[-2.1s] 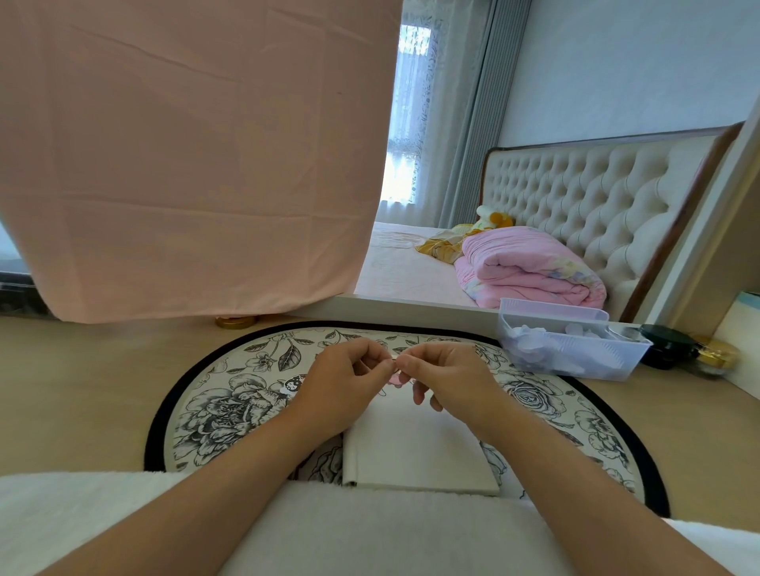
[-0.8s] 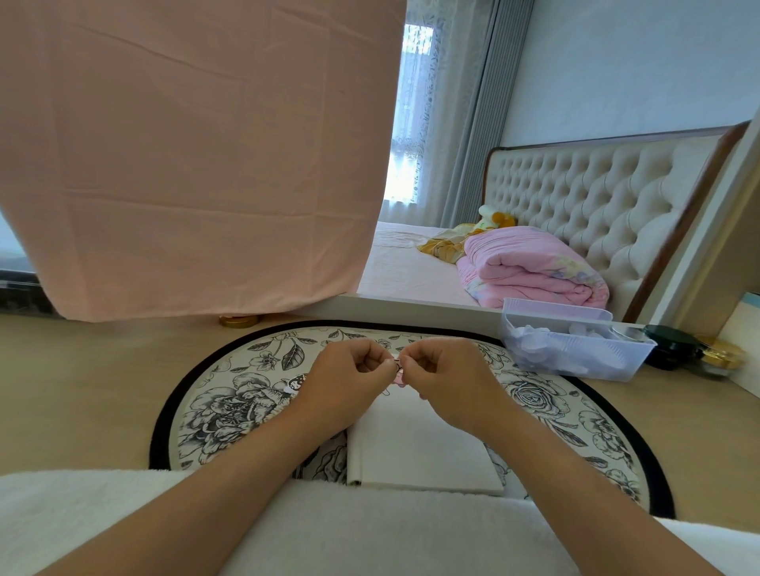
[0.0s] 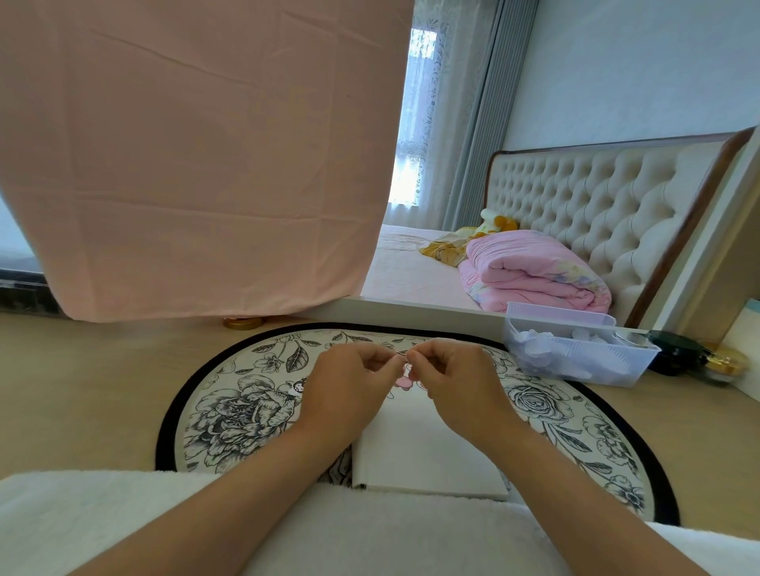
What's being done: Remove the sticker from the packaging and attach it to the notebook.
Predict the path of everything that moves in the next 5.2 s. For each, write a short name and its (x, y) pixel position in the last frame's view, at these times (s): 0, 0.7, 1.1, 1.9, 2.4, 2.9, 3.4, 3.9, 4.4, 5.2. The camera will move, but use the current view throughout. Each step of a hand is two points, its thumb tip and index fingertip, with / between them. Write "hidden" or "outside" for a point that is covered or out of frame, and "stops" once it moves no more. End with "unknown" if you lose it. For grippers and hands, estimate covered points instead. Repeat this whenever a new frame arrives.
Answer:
yellow oval cartoon sticker: (404, 356) (401, 359) (402, 355) (472, 327) (494, 332) (449, 327) (418, 368) (402, 376) (401, 355) (410, 398)
white sticker backing paper: hidden hidden hidden (480, 326) (548, 332) hidden hidden hidden hidden hidden
left hand: (403, 355)/(409, 364) (395, 359)/(399, 371) (399, 356)/(400, 366) (464, 324)/(465, 334) (481, 332)/(483, 343) (449, 333)/(446, 340) (418, 375)/(408, 366) (395, 367)/(397, 372) (392, 348)/(391, 353) (401, 399)/(402, 363)
right hand: (412, 352)/(404, 370) (408, 356)/(399, 372) (406, 352)/(405, 358) (484, 316)/(483, 327) (554, 323)/(554, 321) (457, 316)/(458, 345) (425, 371)/(423, 386) (409, 368)/(414, 387) (408, 349)/(410, 361) (403, 387)/(425, 406)

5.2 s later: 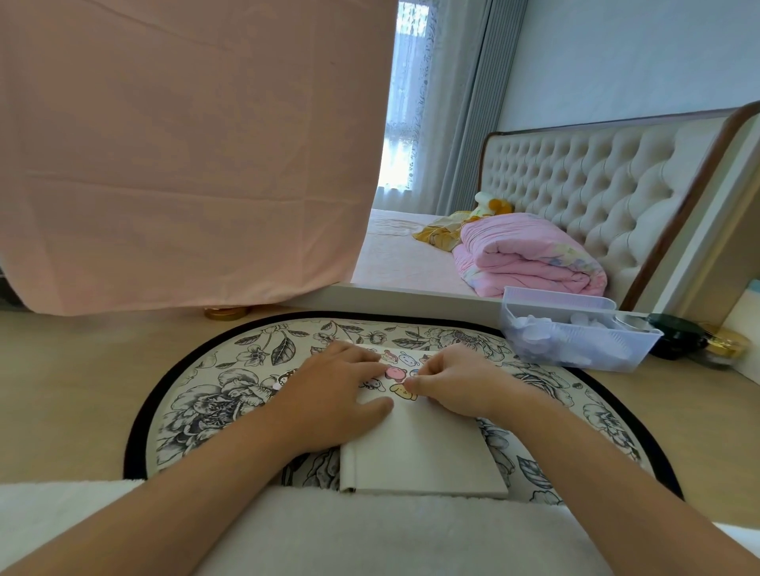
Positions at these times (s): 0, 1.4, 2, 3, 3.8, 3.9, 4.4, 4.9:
pink bear cartoon sticker: hidden hidden hidden hidden (297, 389) (296, 388) (299, 367) (296, 352)
left hand: (394, 392)/(394, 353) (396, 401)/(409, 398) (399, 409)/(402, 377) (279, 371)/(293, 351) (291, 381)/(296, 368) (291, 383)/(292, 373) (291, 363)/(300, 348) (290, 351)/(293, 341)
right hand: (395, 379)/(419, 399) (406, 411)/(404, 400) (415, 421)/(406, 402) (350, 381)/(336, 370) (292, 388)/(305, 381) (299, 384)/(308, 382) (306, 371)/(308, 366) (305, 367)/(305, 359)

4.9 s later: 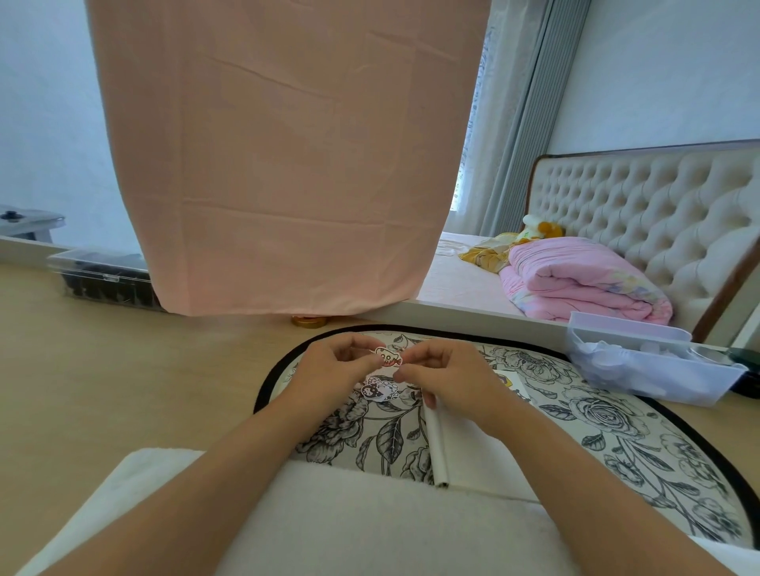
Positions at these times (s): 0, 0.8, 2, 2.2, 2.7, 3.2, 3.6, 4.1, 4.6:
pink bear cartoon sticker: (389, 359) (447, 364) (491, 374) (486, 371) (488, 372) (486, 373) (485, 376) (484, 375) (495, 369)
left hand: (384, 357)/(387, 349) (449, 374)/(446, 378) (495, 377)/(506, 384) (489, 370)/(497, 376) (496, 374)/(500, 380) (489, 374)/(494, 379) (494, 381)/(497, 388) (492, 378)/(494, 389) (499, 371)/(499, 376)
right hand: (398, 372)/(398, 365) (462, 367)/(458, 373) (500, 374)/(507, 380) (499, 371)/(505, 381) (502, 377)/(498, 383) (505, 373)/(499, 383) (500, 377)/(499, 387) (503, 379)/(497, 394) (499, 369)/(491, 379)

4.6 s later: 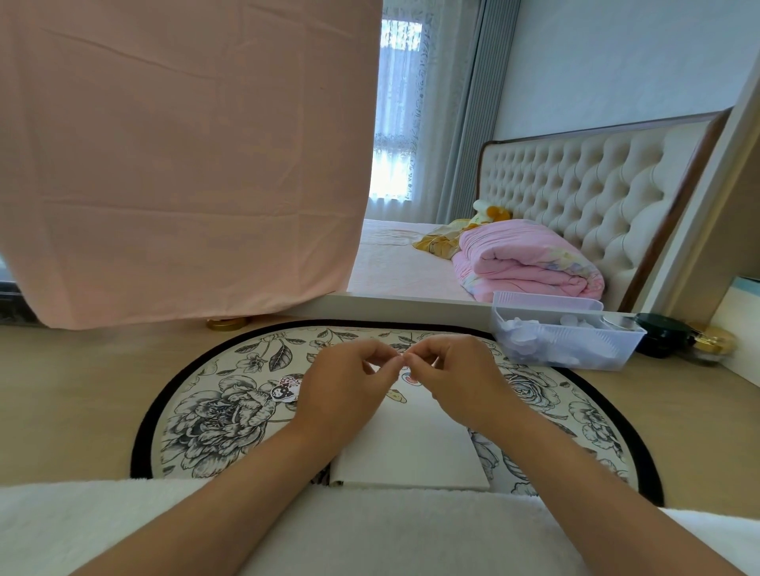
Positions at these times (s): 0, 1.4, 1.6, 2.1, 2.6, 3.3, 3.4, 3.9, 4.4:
pink bear cartoon sticker: (401, 356) (399, 331) (414, 327) (481, 303) (488, 311) (443, 322) (437, 326) (425, 324) (405, 330)
white sticker backing paper: hidden hidden hidden (484, 307) (549, 311) hidden hidden hidden hidden
left hand: (404, 357)/(404, 362) (403, 341)/(402, 359) (413, 334)/(418, 347) (485, 303)/(482, 309) (479, 315)/(480, 324) (433, 331)/(441, 340) (426, 334)/(435, 346) (406, 322)/(412, 330) (393, 335)/(398, 341)
right hand: (407, 356)/(399, 366) (406, 340)/(403, 339) (421, 330)/(417, 336) (486, 303)/(484, 312) (557, 305)/(553, 304) (439, 338)/(444, 326) (438, 333)/(439, 330) (433, 327)/(436, 329) (419, 336)/(415, 336)

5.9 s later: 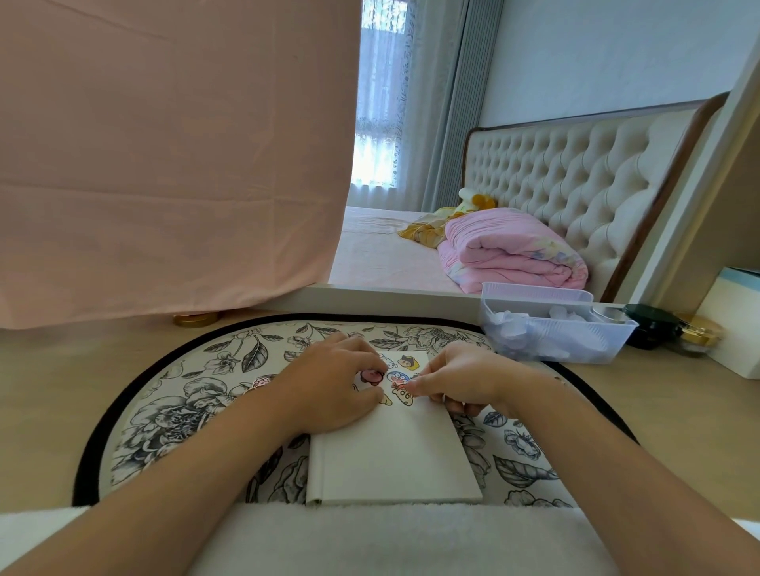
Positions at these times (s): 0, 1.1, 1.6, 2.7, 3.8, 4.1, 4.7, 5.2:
small yellow character sticker: hidden hidden hidden hidden hidden (270, 392) (263, 402) (263, 370)
left hand: (385, 383)/(394, 364) (387, 395)/(404, 393) (401, 403)/(414, 374) (418, 420)/(410, 378) (241, 383)/(259, 366) (260, 398)/(268, 367) (252, 388)/(255, 378) (252, 353)/(271, 352)
right hand: (401, 387)/(420, 402) (405, 386)/(404, 360) (423, 417)/(405, 394) (425, 418)/(403, 394) (317, 387)/(304, 370) (261, 384)/(265, 374) (266, 398)/(278, 393) (276, 366)/(271, 367)

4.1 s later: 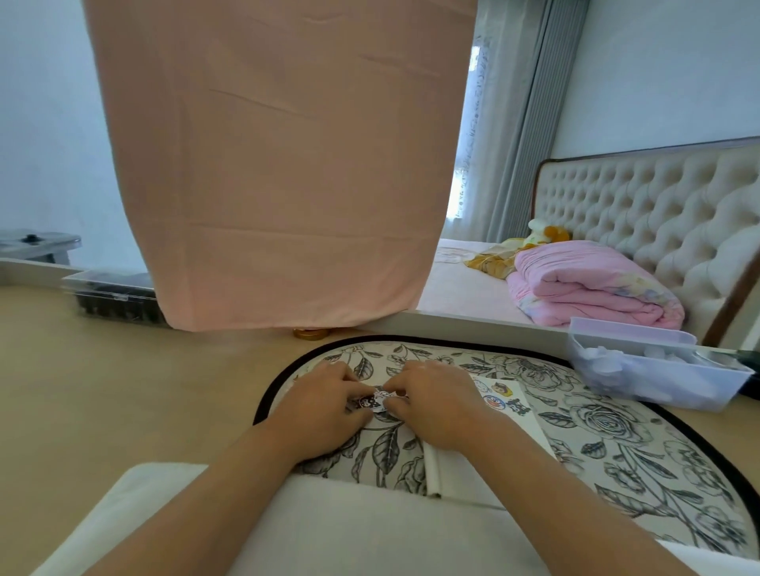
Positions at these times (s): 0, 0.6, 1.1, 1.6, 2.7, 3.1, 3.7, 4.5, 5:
small yellow character sticker: (382, 400) (377, 408) (384, 379) (392, 384) (514, 369) (498, 372) stops
left hand: (375, 403)/(378, 378) (369, 395)/(369, 387) (375, 365)/(389, 365) (386, 381)/(388, 378) (514, 367)/(515, 377) (490, 372)/(499, 382) (493, 372)/(497, 382) (491, 378)/(494, 388) (485, 372)/(490, 384)
right hand: (378, 392)/(377, 385) (381, 404)/(390, 401) (395, 377)/(392, 377) (400, 375)/(397, 379) (516, 367)/(516, 373) (501, 371)/(502, 380) (500, 369)/(497, 380) (501, 375)/(497, 385) (499, 368)/(495, 379)

